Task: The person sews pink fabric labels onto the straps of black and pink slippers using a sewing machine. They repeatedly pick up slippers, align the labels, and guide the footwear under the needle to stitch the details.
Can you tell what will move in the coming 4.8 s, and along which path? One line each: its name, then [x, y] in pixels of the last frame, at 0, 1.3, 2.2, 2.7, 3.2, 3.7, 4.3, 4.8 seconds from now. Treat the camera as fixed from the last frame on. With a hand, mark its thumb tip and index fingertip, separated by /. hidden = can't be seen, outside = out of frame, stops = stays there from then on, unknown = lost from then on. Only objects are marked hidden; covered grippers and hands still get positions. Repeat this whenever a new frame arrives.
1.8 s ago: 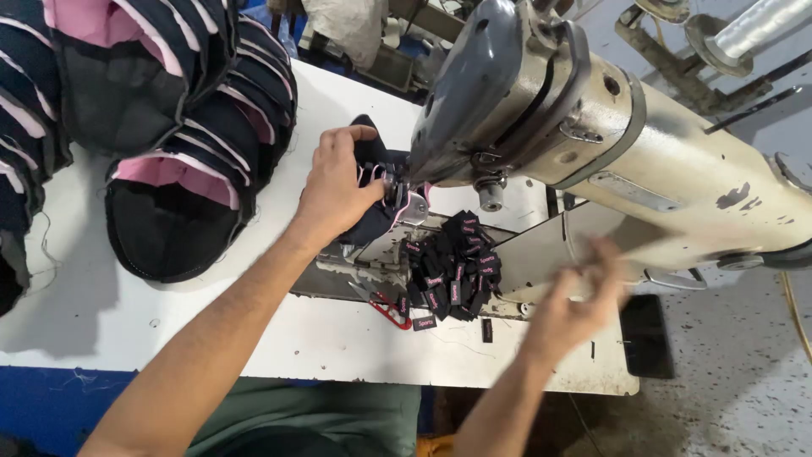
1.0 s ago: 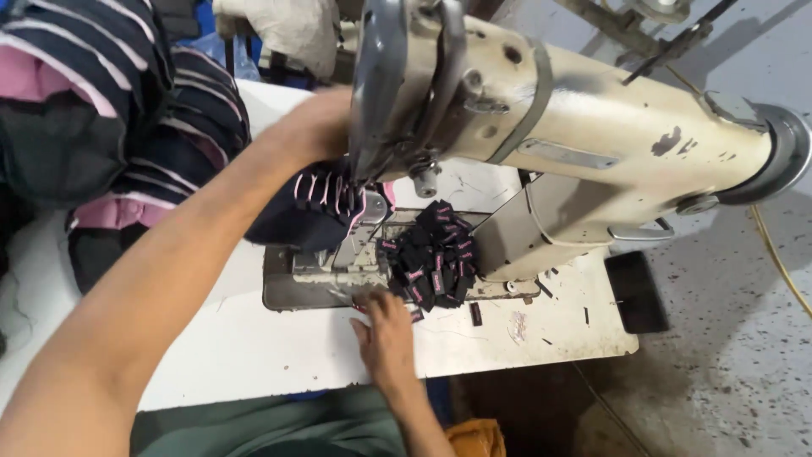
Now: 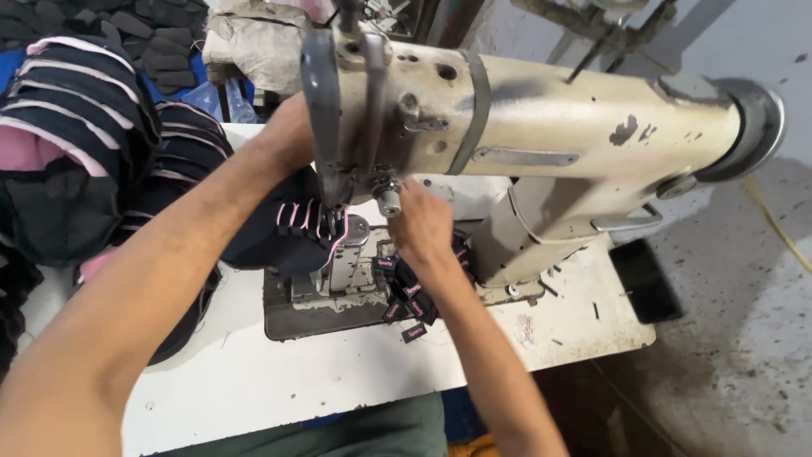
navy and pink slipper upper: [287, 231] [296, 211] [381, 259] [354, 257] [360, 253] [360, 251] [372, 244] [374, 244]
sewing machine handwheel: [749, 129] hidden [717, 144] [717, 144] [717, 144] [717, 144] [735, 129] [641, 155]
left hand: [369, 125]/[378, 110] [300, 209]/[291, 181] [331, 232]/[324, 236] [316, 230]/[309, 234] [317, 238]/[311, 244] [327, 241]/[309, 239] stops

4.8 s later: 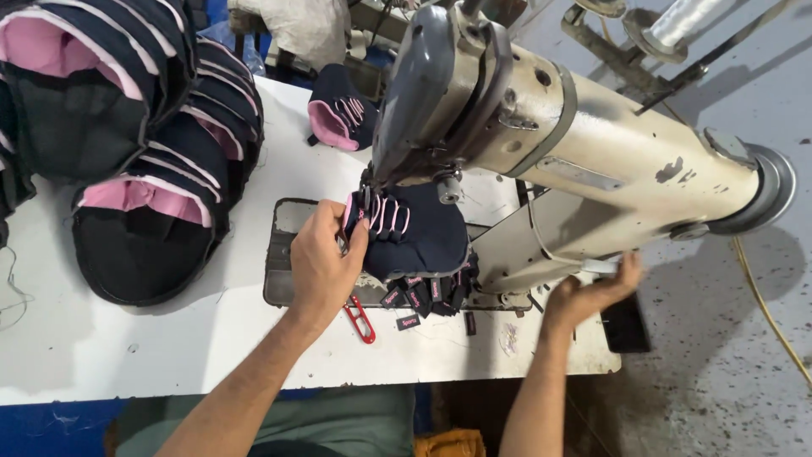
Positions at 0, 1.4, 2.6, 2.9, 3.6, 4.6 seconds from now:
navy and pink slipper upper: [409, 231] [383, 214] [381, 206] [390, 207] [380, 204] [405, 206]
left hand: [363, 224]/[347, 222] [355, 218]/[347, 211] [367, 227]/[353, 202] [358, 219]/[349, 204] [350, 181]/[351, 193] [356, 181]/[354, 193]
right hand: [581, 277]/[627, 250] [380, 202]/[387, 178] [390, 213]/[392, 193] [385, 238]/[383, 206] [379, 241]/[383, 204] [571, 254]/[600, 245]

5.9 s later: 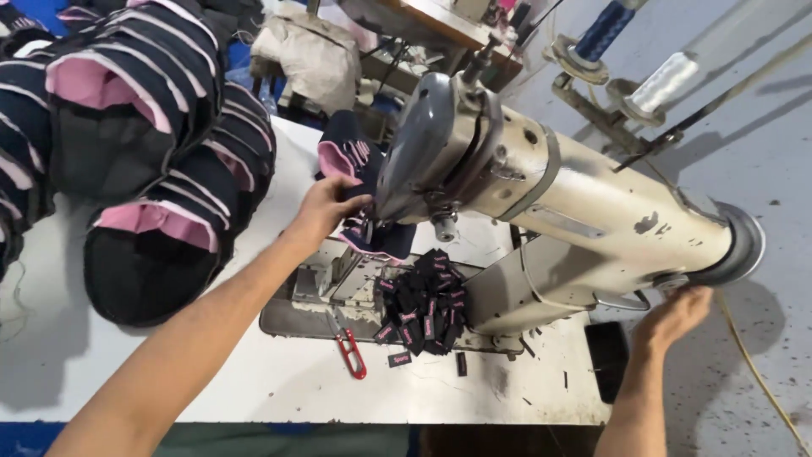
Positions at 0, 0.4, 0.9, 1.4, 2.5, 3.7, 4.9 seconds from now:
navy and pink slipper upper: [378, 222] [380, 188] [358, 219] stops
navy and pink slipper upper: [112, 124] [112, 124] [112, 124] [126, 139] [308, 310] [275, 327] [272, 328]
red thread snips: [348, 347] [348, 347] [348, 347] [348, 347] hidden [360, 337] [324, 327]
sewing machine handwheel: [738, 246] [763, 256] [751, 268] hidden hidden hidden hidden
left hand: [373, 200]/[370, 191] [376, 171]/[359, 162] [343, 206]/[319, 171] [173, 153]/[145, 153] [297, 327]/[280, 284] [291, 324]/[294, 320] [284, 330]/[288, 327]
right hand: [729, 296]/[716, 275] [789, 274]/[754, 275] [768, 290]/[756, 276] [693, 299]/[699, 292] [305, 339]/[337, 311] [357, 341]/[360, 317] [314, 333]/[334, 330]

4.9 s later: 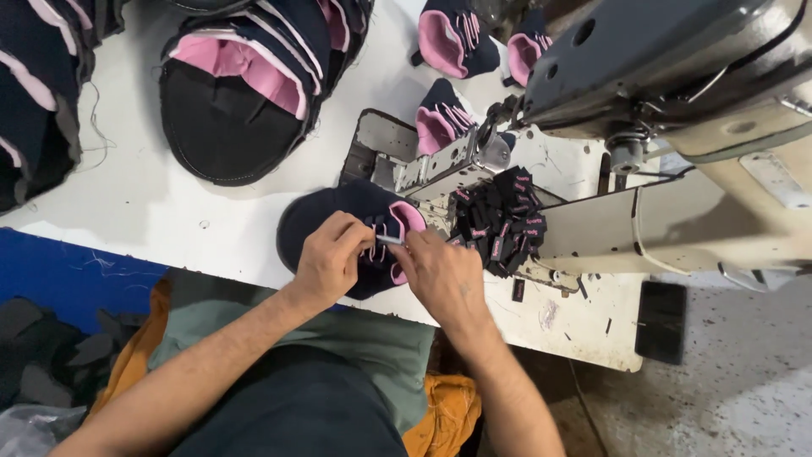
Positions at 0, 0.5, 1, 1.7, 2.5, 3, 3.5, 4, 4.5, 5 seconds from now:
navy and pink slipper upper: [353, 236] [357, 236] [363, 245] [361, 247] [374, 267] [365, 257] [373, 214] [390, 194] [446, 155] [446, 159]
red thread snips: [396, 241] [400, 246] [416, 262] [448, 277] [463, 299] stops
left hand: [359, 238]/[366, 237] [362, 249]/[369, 249] [360, 257]/[362, 259] [244, 202]/[230, 188] [389, 266]/[361, 222] [386, 248]/[360, 206] [382, 196]/[361, 160] [413, 163]/[386, 128] [475, 112]/[458, 67] [477, 117]/[465, 71]
right hand: [391, 249]/[412, 249] [393, 252]/[415, 256] [405, 264]/[422, 266] [458, 281]/[468, 268] [394, 285]/[424, 255] [382, 278]/[400, 255] [387, 237]/[400, 224] [402, 210]/[406, 204] [456, 188]/[450, 197] [462, 195]/[456, 197]

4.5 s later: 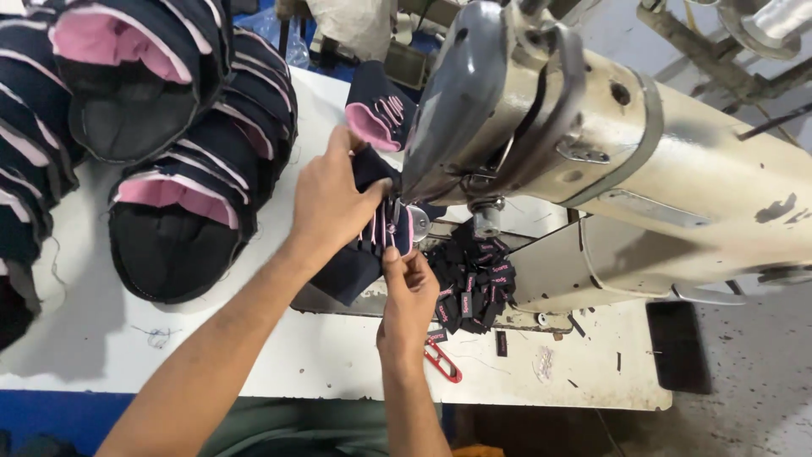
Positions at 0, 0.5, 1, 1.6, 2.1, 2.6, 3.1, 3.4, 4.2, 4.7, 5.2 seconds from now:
navy and pink slipper upper: [365, 228] [366, 232] [330, 226] [330, 226] [330, 226] [336, 236] [331, 231] [332, 226] [325, 238] [340, 240] [360, 233]
small black and pink label: hidden hidden [489, 264] [435, 334] [383, 284] [383, 248] [386, 250] [385, 245] [382, 256] [388, 252] [393, 238]
left hand: [383, 182]/[353, 147] [386, 185]/[359, 149] [276, 304]/[254, 291] [423, 370]/[420, 344] [372, 304]/[381, 292] [355, 271]/[363, 262] [381, 252]/[368, 240] [383, 252]/[370, 240] [376, 255]/[364, 250] [383, 243]/[359, 201] [388, 237]/[369, 172]
right hand: [390, 254]/[387, 264] [394, 262]/[391, 264] [477, 274]/[480, 257] [458, 333]/[463, 329] [403, 277]/[399, 254] [380, 259]/[371, 253] [376, 262]/[378, 244] [372, 267]/[382, 241] [383, 267]/[376, 250] [392, 264]/[381, 257] [400, 255]/[387, 247]

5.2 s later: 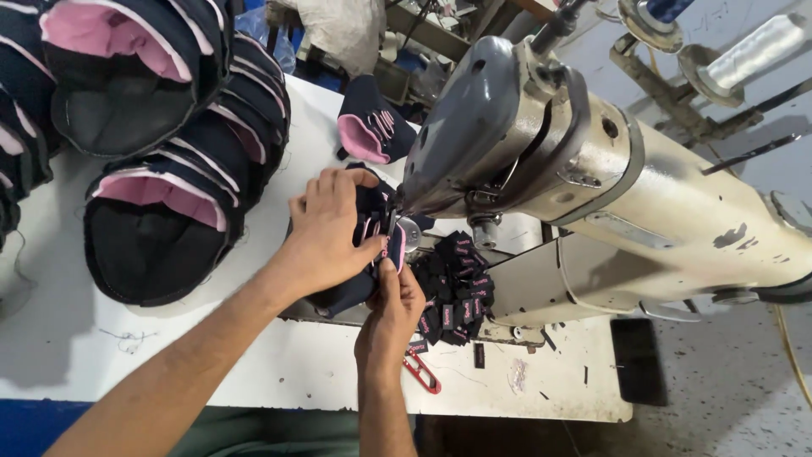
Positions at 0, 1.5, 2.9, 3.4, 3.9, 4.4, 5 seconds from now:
navy and pink slipper upper: [421, 223] [421, 223] [421, 223] [447, 269] [409, 212] [362, 141] [362, 141]
navy and pink slipper upper: [353, 239] [362, 232] [368, 234] [350, 250] [350, 250] [350, 250] [323, 247]
red thread snips: [421, 373] [421, 373] [421, 373] [412, 372] [408, 235] [391, 330] [389, 374]
left hand: [381, 243]/[365, 181] [375, 233]/[369, 165] [376, 206]/[367, 151] [444, 185]/[466, 150] [440, 151]/[451, 123] [357, 263]/[347, 219] [356, 312]/[352, 269]
right hand: [391, 262]/[379, 253] [393, 248]/[382, 274] [553, 339]/[584, 324] [415, 369]/[414, 362] [404, 220]/[401, 225] [381, 342]/[396, 313] outside

